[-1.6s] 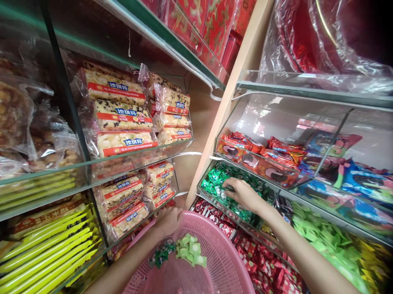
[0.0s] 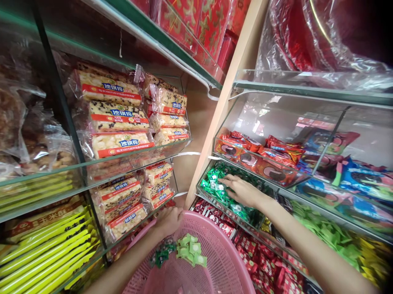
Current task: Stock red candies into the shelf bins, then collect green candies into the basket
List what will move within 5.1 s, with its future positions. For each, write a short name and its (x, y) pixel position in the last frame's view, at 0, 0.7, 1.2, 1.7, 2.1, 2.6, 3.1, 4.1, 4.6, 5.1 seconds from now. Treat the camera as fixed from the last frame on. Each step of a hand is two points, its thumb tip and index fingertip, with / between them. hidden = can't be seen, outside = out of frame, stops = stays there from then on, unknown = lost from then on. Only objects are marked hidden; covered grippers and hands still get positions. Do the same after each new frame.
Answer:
pink plastic basket: (190, 261) (190, 261) (190, 259) (190, 259) (190, 259) (189, 259) (189, 260) (186, 259) (187, 261) (185, 271)
handful of dark green candies: hidden hidden hidden hidden hidden hidden hidden hidden (210, 174) (218, 177)
right hand: (228, 190)/(217, 181) (225, 180)/(223, 181) (227, 179)/(224, 173) (229, 183)/(227, 175) (224, 194)/(223, 183) (227, 187)/(224, 182) (222, 183)/(222, 181) (212, 177)/(215, 176) (209, 177)/(211, 176) (215, 179)/(214, 176)

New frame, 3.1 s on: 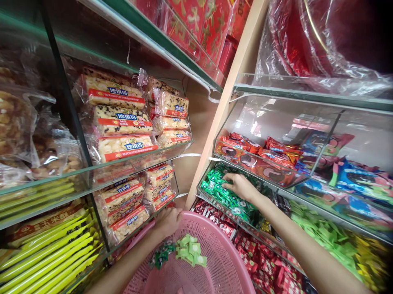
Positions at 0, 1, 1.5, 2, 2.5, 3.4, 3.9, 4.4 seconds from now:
pink plastic basket: (190, 261) (187, 261) (188, 262) (187, 272) (185, 280) (182, 288) (184, 287) (188, 278)
handful of dark green candies: hidden hidden (211, 175) (219, 178) (171, 249) (163, 269) (165, 263) (165, 263)
right hand: (222, 184)/(222, 182) (212, 178)/(215, 177) (209, 178)/(212, 177) (215, 180)/(215, 177) (176, 250)/(176, 249) (168, 279)/(167, 269) (170, 275)/(171, 262) (182, 262)/(183, 257)

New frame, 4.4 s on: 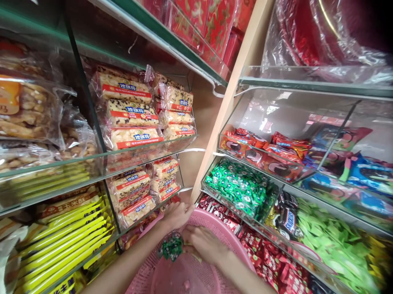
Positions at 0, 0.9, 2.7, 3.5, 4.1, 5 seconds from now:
pink plastic basket: (192, 265) (194, 245) hidden (196, 245) stops
handful of dark green candies: hidden hidden (224, 184) (221, 185) (218, 182) (222, 168)
right hand: (185, 249)/(187, 245) (230, 188)/(220, 183) (222, 186)/(223, 187) (221, 189)/(224, 191) (220, 188)/(217, 182) (221, 171)/(220, 167)

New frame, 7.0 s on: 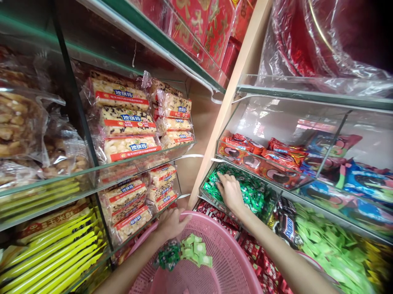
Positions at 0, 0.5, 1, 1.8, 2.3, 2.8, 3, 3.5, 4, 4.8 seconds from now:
pink plastic basket: (194, 261) (193, 262) (191, 261) (191, 261) (187, 274) (185, 283) (185, 285) (186, 285) (187, 281) (190, 274)
handful of dark green candies: (218, 179) (217, 181) (220, 177) (216, 176) (193, 220) (168, 256) (166, 257) (166, 257) (166, 257) hidden
left hand: (191, 215)/(184, 214) (190, 215)/(184, 216) (188, 215)/(181, 218) (187, 214)/(182, 215) (186, 205)/(180, 224) (187, 209)/(180, 223) (186, 211)/(180, 223) stops
right hand: (219, 182)/(216, 175) (217, 183)/(217, 181) (219, 180)/(218, 177) (215, 178)/(214, 176) (194, 226)/(191, 221) (175, 247)/(169, 246) (173, 250)/(168, 248) (178, 253)/(166, 247) (183, 243)/(177, 241) (216, 195)/(208, 179)

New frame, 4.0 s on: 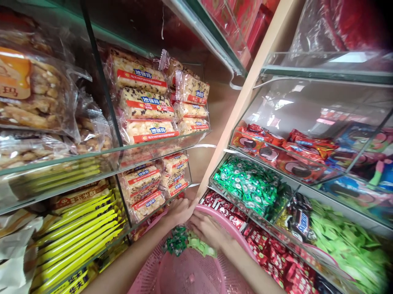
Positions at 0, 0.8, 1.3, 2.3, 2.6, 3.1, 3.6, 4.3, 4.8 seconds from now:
pink plastic basket: (196, 259) (198, 254) (200, 254) (201, 253) (201, 252) (200, 251) (199, 252) (194, 264) (193, 271)
handful of dark green candies: hidden hidden hidden (238, 162) (234, 166) (234, 169) (234, 169) (189, 228) (175, 239)
right hand: (193, 227)/(187, 224) (225, 185)/(218, 169) (222, 177)/(219, 170) (236, 161)/(233, 158) (233, 168)/(231, 163) (230, 172)/(231, 162) (231, 170)/(230, 167) (192, 230)/(186, 227) (179, 249)/(177, 248)

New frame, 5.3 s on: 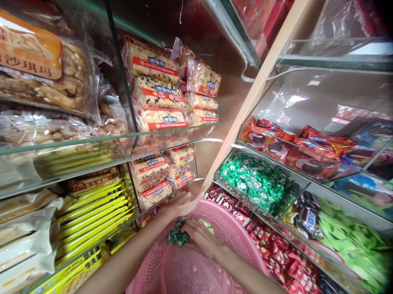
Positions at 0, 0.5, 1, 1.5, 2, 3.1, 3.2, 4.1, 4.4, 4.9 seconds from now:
pink plastic basket: (197, 257) (198, 257) (198, 255) (198, 256) (203, 248) (205, 242) stops
handful of dark green candies: hidden hidden hidden hidden hidden (237, 160) (240, 161) (239, 165) (238, 165) (241, 175)
right hand: (185, 246)/(183, 234) (186, 245)/(186, 233) (187, 241)/(189, 232) (186, 238)/(188, 230) (208, 207)/(208, 204) (235, 162)/(235, 162) (237, 163)/(237, 159) (238, 166)/(237, 164) (238, 167)/(237, 166) (237, 178)/(241, 179)

